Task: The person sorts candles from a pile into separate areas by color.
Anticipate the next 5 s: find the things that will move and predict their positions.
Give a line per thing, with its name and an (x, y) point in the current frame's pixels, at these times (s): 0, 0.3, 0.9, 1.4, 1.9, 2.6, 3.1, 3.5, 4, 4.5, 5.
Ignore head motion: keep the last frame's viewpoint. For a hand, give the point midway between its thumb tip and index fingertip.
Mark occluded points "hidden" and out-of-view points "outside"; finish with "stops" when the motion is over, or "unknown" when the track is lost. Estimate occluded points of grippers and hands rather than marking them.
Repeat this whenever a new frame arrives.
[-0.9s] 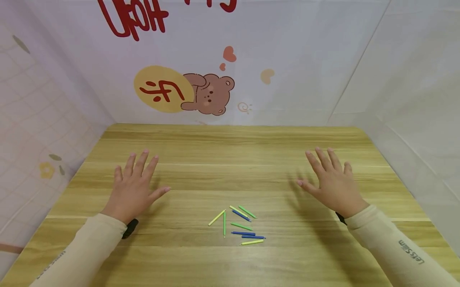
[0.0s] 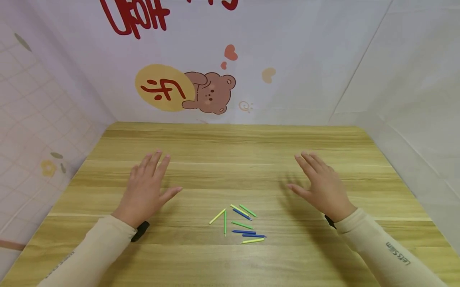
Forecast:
left hand: (174, 173) (178, 175) (195, 186) (212, 201) (222, 214) (226, 226) (228, 227) stops
right hand: (293, 171) (289, 173) (281, 177) (270, 181) (259, 189) (250, 201) (249, 206) (247, 211) stops

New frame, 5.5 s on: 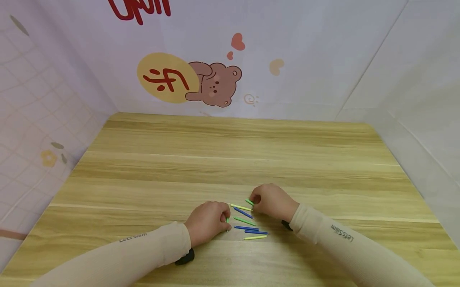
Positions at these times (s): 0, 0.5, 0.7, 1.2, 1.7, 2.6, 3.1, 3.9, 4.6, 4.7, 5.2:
green candle: (254, 205) (255, 187) (256, 180) (256, 169) (254, 163) stops
green candle: (227, 220) (227, 220) (227, 220) (227, 220) (227, 220) (227, 220) (228, 220) (229, 218) (231, 217) (231, 217) (229, 211)
left hand: (229, 228) (230, 228) (230, 228) (230, 228) (229, 228) (230, 229) (229, 228) (228, 226) (225, 226) (225, 226) (225, 219)
right hand: (254, 207) (257, 188) (257, 181) (255, 169) (254, 164) (254, 164) (254, 165) (257, 162) (263, 162) stops

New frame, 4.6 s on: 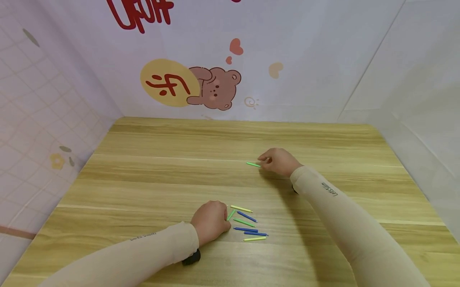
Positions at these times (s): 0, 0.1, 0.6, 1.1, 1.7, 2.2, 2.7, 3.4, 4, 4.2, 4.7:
green candle: (229, 218) (229, 218) (228, 212) (224, 190) (222, 175) (226, 169) (230, 165) (236, 166) (239, 164) (242, 165) (245, 165)
left hand: (224, 227) (224, 227) (224, 220) (222, 195) (220, 178) (224, 173) (229, 168) (235, 167) (238, 165) (240, 165) (243, 167)
right hand: (262, 163) (262, 164) (263, 164) (263, 171) (260, 184) (255, 200) (251, 215) (244, 224) stops

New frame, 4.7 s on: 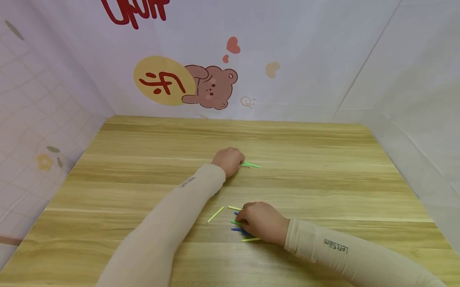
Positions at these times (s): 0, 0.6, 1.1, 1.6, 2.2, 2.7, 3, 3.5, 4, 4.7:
green candle: (241, 224) (241, 225) (241, 225) (241, 225) (243, 220) (244, 215) (245, 213) (246, 206) (248, 196) (252, 184)
left hand: (240, 167) (239, 166) (239, 165) (242, 164) (240, 163) (237, 160) (237, 161) (237, 161) (235, 163) (229, 172)
right hand: (241, 226) (243, 227) (244, 227) (243, 227) (240, 222) (244, 216) (245, 213) (247, 207) (249, 197) (254, 185)

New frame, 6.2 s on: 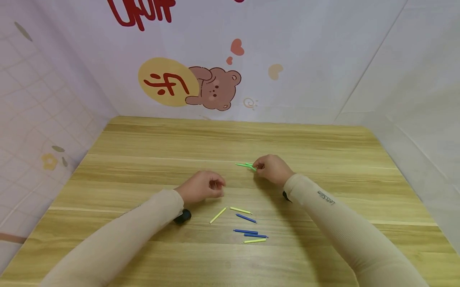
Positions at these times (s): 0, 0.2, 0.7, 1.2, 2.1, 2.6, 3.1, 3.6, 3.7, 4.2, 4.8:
left hand: (224, 192) (224, 196) (225, 204) (224, 208) (223, 213) (223, 213) (222, 214) (221, 215) stops

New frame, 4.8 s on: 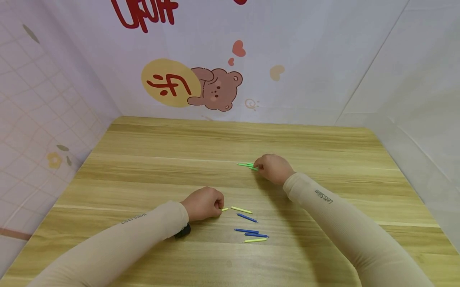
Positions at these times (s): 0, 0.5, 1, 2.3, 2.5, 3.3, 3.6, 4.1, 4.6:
yellow candle: (218, 211) (219, 211) (216, 210) (203, 187) (201, 185) (187, 178) (184, 179) stops
left hand: (218, 213) (218, 213) (216, 211) (203, 189) (200, 187) (185, 179) (183, 180) stops
right hand: (258, 170) (255, 179) (252, 193) (247, 210) stops

